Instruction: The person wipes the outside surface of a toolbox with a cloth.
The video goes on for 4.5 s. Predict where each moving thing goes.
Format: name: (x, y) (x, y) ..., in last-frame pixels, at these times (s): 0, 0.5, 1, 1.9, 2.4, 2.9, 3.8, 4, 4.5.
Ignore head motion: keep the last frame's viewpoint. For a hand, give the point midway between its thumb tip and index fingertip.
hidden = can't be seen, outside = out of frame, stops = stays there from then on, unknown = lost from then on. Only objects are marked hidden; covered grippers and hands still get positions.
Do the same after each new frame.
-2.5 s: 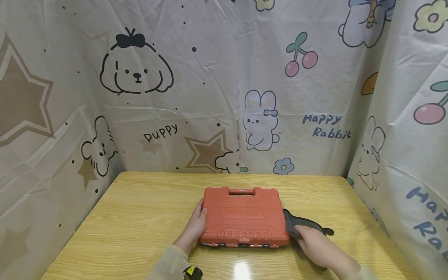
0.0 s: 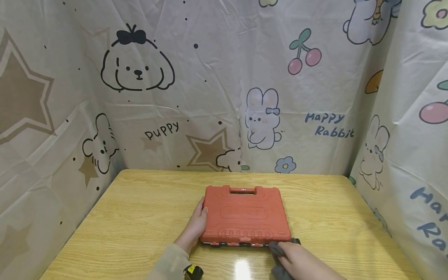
dark gray folded cloth: (281, 258) (272, 261) (260, 261) (244, 262) (234, 262) (224, 260) (216, 260) stops
right hand: (268, 252) (262, 246) (250, 242) (236, 245) (228, 248) (220, 247) (209, 247) (209, 246) (212, 249)

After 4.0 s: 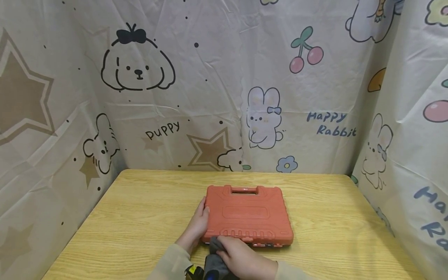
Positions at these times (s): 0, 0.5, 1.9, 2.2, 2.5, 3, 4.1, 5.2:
dark gray folded cloth: (216, 261) (219, 261) (242, 254) (243, 240) (246, 228) (251, 215) (253, 204) (247, 204)
right hand: (211, 247) (214, 249) (235, 232) (243, 214) (249, 204) (255, 195) (258, 185) (254, 187)

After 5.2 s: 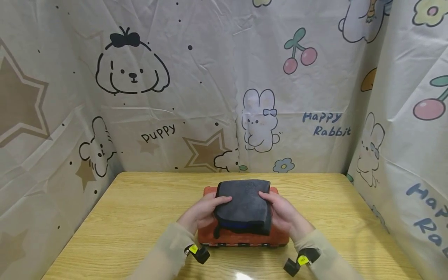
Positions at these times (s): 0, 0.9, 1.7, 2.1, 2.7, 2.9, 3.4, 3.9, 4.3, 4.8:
dark gray folded cloth: (244, 206) (211, 200) (174, 200) (174, 201) (189, 199) (193, 199) (196, 199) (196, 202) (192, 208) (189, 215)
left hand: (230, 193) (198, 187) (162, 184) (165, 184) (182, 181) (189, 182) (197, 187) (197, 187) (194, 194) (191, 203)
right hand: (250, 188) (273, 190) (271, 192) stops

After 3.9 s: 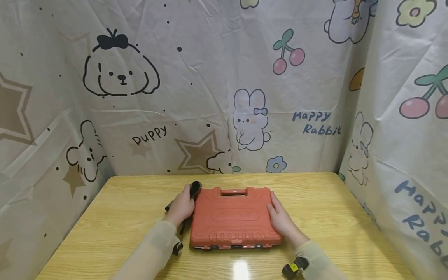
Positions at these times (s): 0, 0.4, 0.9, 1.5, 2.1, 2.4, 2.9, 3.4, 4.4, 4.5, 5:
dark gray folded cloth: (189, 203) (185, 209) (182, 216) (179, 223) (176, 230) (176, 233) (175, 234) (179, 227) (183, 216) (183, 215) (185, 212)
left hand: (189, 189) (187, 195) (184, 205) (183, 214) (183, 224) (184, 229) (181, 227) (183, 217) (184, 202) stops

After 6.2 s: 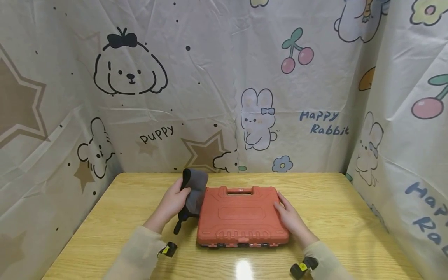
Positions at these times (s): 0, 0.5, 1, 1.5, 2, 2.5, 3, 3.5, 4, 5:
dark gray folded cloth: (194, 195) (209, 190) (232, 189) (234, 192) (237, 199) (241, 201) (272, 194) (301, 192) (311, 193) (313, 196)
left hand: (186, 179) (199, 173) (217, 173) (217, 177) (219, 181) (221, 184) (217, 186) (230, 182) (234, 184) unknown
right hand: (270, 194) (257, 184) (241, 179) (240, 182) (238, 186) (245, 187) (275, 183) (303, 183) (314, 186) (317, 189)

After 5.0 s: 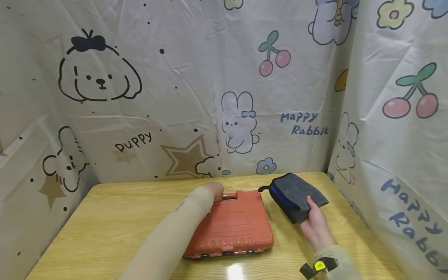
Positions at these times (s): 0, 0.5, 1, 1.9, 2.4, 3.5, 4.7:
red and black plastic toolbox: hidden hidden hidden (220, 203) (219, 199) (219, 208) (225, 215)

